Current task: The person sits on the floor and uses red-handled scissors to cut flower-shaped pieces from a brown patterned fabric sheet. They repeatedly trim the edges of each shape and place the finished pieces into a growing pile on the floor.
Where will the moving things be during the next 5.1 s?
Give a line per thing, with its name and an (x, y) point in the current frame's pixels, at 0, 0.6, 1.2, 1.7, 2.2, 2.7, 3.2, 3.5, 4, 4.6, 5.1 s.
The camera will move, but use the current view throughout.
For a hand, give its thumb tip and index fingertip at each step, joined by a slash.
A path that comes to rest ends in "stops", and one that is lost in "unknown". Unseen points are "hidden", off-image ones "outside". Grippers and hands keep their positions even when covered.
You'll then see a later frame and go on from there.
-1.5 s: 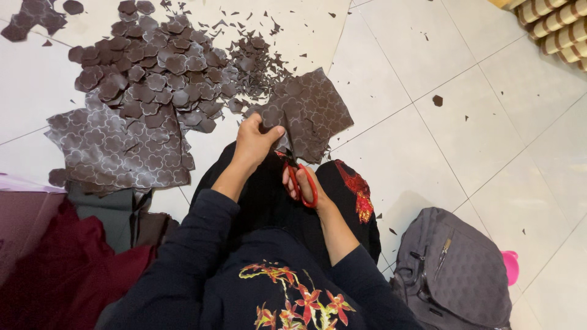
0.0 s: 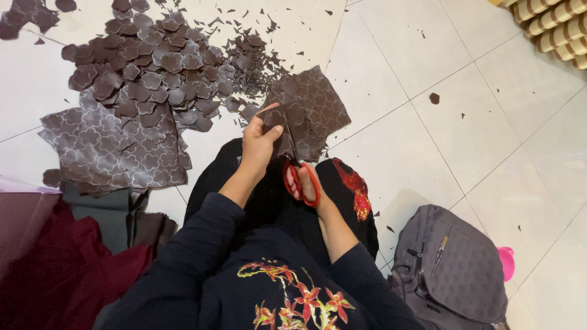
red-handled scissors: (296, 165) (293, 163) (295, 163) (295, 163) (295, 161) (304, 155) (325, 148) (325, 153) (315, 164) (318, 155) (319, 150)
small brown patterned fabric piece: (280, 126) (279, 126) (278, 126) (278, 129) (275, 129) (278, 137) (296, 138) (292, 145) (286, 149) (278, 137) (283, 148)
left hand: (282, 126)/(278, 103) (282, 125)/(274, 99) (282, 126)/(275, 97) (283, 131)/(279, 102) (282, 131)/(277, 102) (274, 118)/(278, 103) (280, 123)/(278, 112) (270, 127)/(266, 112) (272, 155)/(271, 146) (276, 110)/(277, 105) (295, 141)/(297, 121)
right hand: (305, 164)/(289, 182) (302, 166)/(284, 179) (301, 167)/(292, 182) (304, 161)/(289, 182) (304, 159)/(292, 182) (292, 152)/(281, 157) (306, 141)/(304, 148) (310, 138)/(307, 146) (296, 146)/(293, 154) (298, 138)/(296, 144) (304, 135)/(298, 144)

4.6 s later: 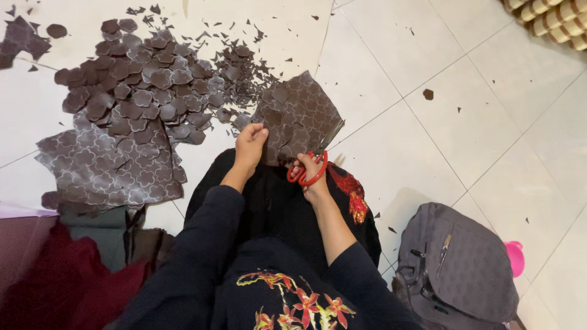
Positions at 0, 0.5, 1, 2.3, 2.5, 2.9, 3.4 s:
red-handled scissors: (317, 159) (318, 154) (301, 158) (293, 158) stops
left hand: (273, 118)/(273, 112) (294, 147)/(295, 127) (285, 134)/(282, 137) (278, 135)/(274, 134) stops
right hand: (297, 143)/(295, 150) (302, 140)/(298, 150) (286, 149)/(281, 159) (288, 154)/(271, 157) (297, 152)/(273, 161) (303, 151)/(275, 168) (307, 153)/(271, 168)

